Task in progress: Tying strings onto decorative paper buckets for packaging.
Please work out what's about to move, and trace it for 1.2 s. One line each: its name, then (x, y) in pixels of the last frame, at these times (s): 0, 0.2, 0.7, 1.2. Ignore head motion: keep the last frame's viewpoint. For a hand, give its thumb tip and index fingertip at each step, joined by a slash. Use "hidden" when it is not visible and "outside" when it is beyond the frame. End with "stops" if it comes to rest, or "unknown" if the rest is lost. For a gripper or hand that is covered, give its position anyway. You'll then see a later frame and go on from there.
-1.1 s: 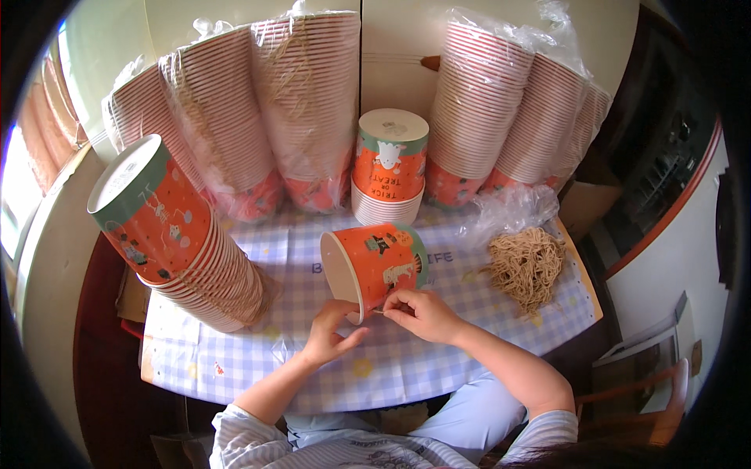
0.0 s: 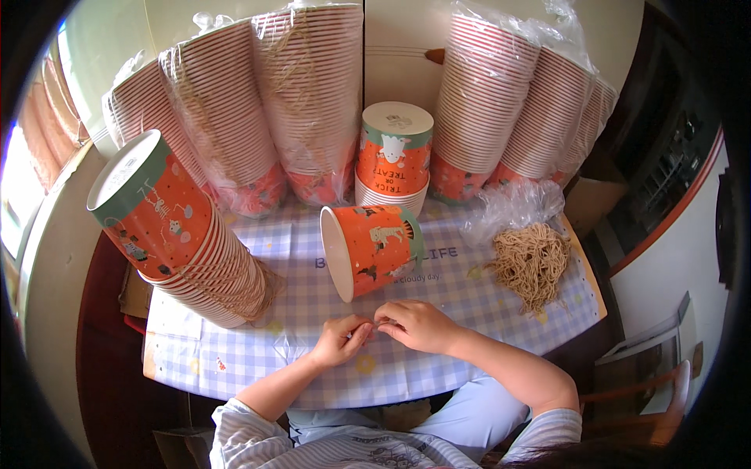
left hand: (367, 325)/(371, 326) (368, 325)/(370, 327) (371, 330)/(371, 327) (351, 302)/(335, 275)

